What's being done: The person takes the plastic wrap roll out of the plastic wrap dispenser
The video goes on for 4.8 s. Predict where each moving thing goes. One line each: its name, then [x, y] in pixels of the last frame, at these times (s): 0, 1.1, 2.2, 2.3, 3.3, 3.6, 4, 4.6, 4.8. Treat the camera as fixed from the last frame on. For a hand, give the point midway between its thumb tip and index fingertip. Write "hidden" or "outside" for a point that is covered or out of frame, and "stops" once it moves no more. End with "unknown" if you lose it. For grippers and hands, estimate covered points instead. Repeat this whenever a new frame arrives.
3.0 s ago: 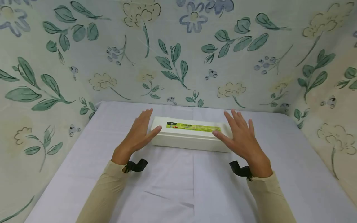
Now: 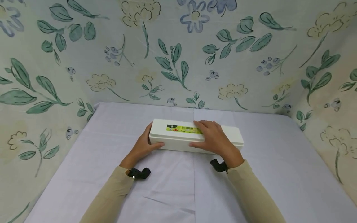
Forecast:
white dispenser lid with green label: [196, 131] [197, 131] [205, 129] [206, 128] [221, 127] [225, 128] [232, 128] [241, 127] [245, 126]
right hand: [194, 134] [196, 135] [203, 133] [204, 132] [218, 130] [221, 131] [228, 131] [238, 131] [241, 130]

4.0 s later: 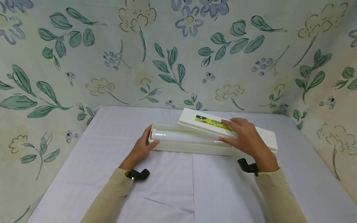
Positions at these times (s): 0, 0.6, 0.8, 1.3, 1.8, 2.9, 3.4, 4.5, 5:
white dispenser lid with green label: [228, 128] [237, 126] [240, 126] [251, 124] [260, 122] [273, 126] [279, 127] [286, 132] [286, 133]
right hand: [225, 131] [234, 130] [237, 129] [247, 125] [257, 122] [269, 125] [273, 125] [279, 129] [280, 129]

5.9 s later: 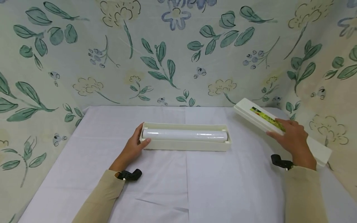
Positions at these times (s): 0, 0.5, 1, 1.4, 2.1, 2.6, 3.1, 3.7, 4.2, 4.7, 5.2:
white dispenser lid with green label: [281, 128] [280, 131] [281, 132] [281, 134] [280, 135] [280, 135] [279, 135] [280, 134] [280, 137] stops
right hand: [276, 125] [275, 127] [275, 129] [276, 131] [275, 133] [274, 133] [276, 134] [276, 133] [276, 131] [271, 129] [266, 122]

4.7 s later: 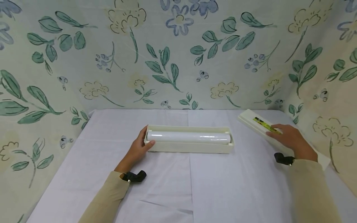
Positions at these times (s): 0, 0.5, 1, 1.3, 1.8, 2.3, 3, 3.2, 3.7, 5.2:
right hand: [274, 130] [268, 124] [261, 120] [256, 118] [249, 117] [245, 118] [242, 119] [241, 120] [235, 122] [223, 129]

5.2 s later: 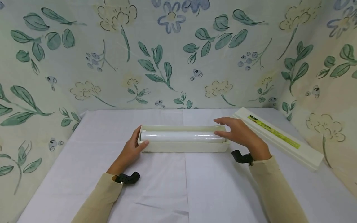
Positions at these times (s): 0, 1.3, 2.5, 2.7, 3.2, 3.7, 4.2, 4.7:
right hand: [218, 128] [211, 136] [210, 137] [210, 137] [210, 137] [210, 137] [211, 134] [211, 133]

